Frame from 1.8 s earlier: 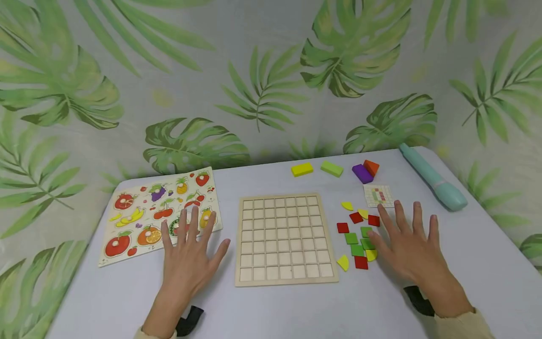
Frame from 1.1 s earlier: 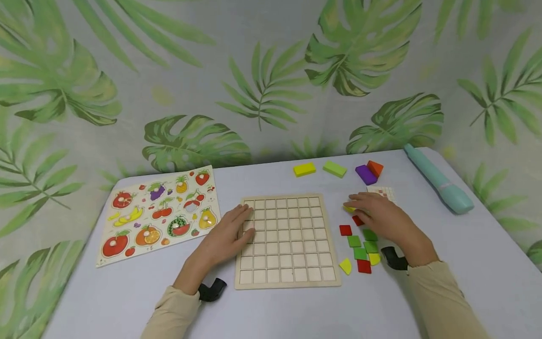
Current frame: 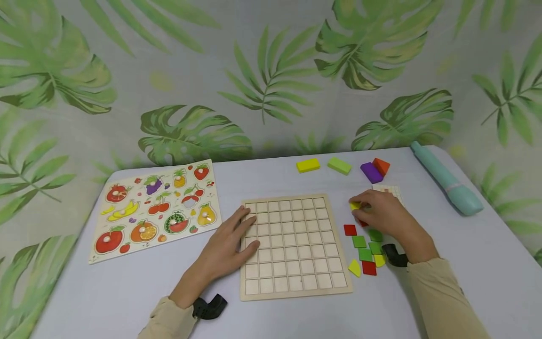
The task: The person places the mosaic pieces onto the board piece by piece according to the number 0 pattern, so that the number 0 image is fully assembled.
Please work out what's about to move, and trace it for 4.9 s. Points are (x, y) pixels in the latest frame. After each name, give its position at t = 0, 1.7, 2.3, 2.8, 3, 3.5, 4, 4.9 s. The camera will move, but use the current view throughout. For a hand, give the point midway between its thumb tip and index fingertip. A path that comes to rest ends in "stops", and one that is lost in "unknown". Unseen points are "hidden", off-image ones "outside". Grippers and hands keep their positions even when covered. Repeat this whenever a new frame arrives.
yellow quarter-circle mosaic piece: (355, 205) (285, 211) (274, 215) stops
right hand: (353, 208) (283, 213) (273, 217) (276, 218) (278, 218) (302, 216) (337, 212) (345, 228)

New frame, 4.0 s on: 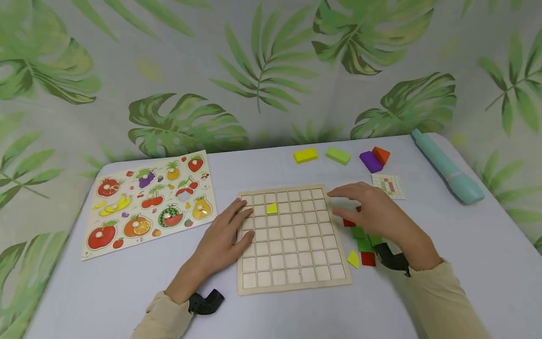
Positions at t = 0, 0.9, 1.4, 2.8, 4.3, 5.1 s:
red square mosaic piece: (349, 222) (347, 219) (345, 217) (298, 200) (283, 207) (283, 207)
right hand: (335, 204) (344, 220) (344, 219) (298, 201) (295, 207) (343, 203)

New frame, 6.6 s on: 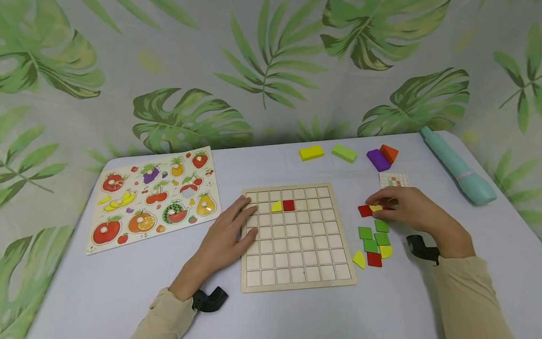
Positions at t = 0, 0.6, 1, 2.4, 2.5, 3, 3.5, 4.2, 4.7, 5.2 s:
yellow quarter-circle mosaic piece: (376, 207) (373, 201) (369, 199) (308, 202) (305, 203) stops
right hand: (371, 210) (371, 200) (366, 201) (312, 204) (310, 205) (307, 209) (303, 211) (335, 202) (360, 203) (360, 211)

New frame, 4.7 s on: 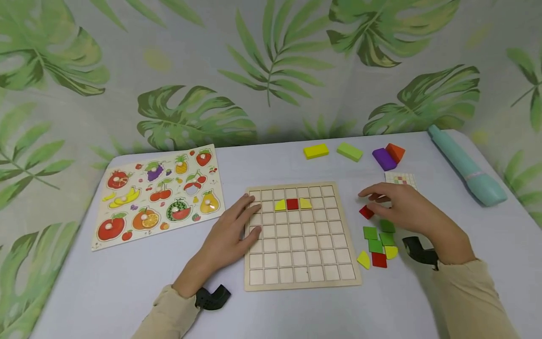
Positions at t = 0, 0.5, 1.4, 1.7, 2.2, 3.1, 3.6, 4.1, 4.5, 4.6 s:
red square mosaic piece: (367, 212) (365, 209) (341, 203) (327, 208) (312, 214) (306, 216) stops
right hand: (365, 203) (365, 211) (344, 205) (331, 209) (316, 214) (312, 221) (318, 216) (355, 204) (382, 200) (386, 201)

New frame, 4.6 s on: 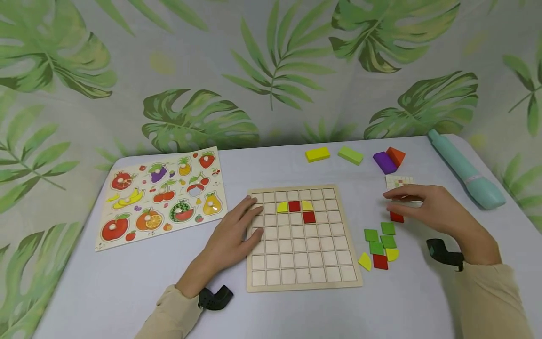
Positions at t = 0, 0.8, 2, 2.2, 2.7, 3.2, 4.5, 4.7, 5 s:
red square mosaic piece: (396, 217) (394, 215) (332, 224) (322, 227) (310, 230) stops
right hand: (387, 203) (394, 216) (333, 227) (324, 228) (315, 234) (316, 233) (379, 263) stops

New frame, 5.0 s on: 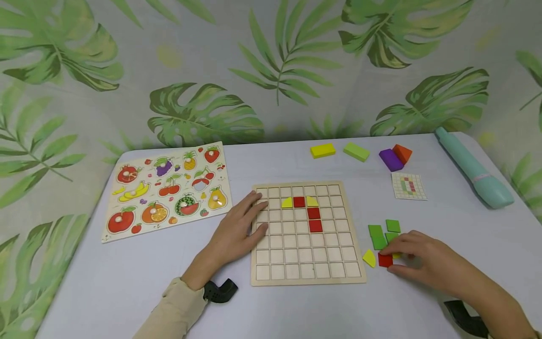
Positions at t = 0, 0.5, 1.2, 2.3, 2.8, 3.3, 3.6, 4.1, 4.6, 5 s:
red square mosaic piece: (385, 260) (377, 254) (348, 240) (319, 240) stops
right hand: (386, 263) (378, 257) (349, 243) (321, 242) (320, 243) (341, 240) (358, 242) (369, 260) (372, 262) (360, 257)

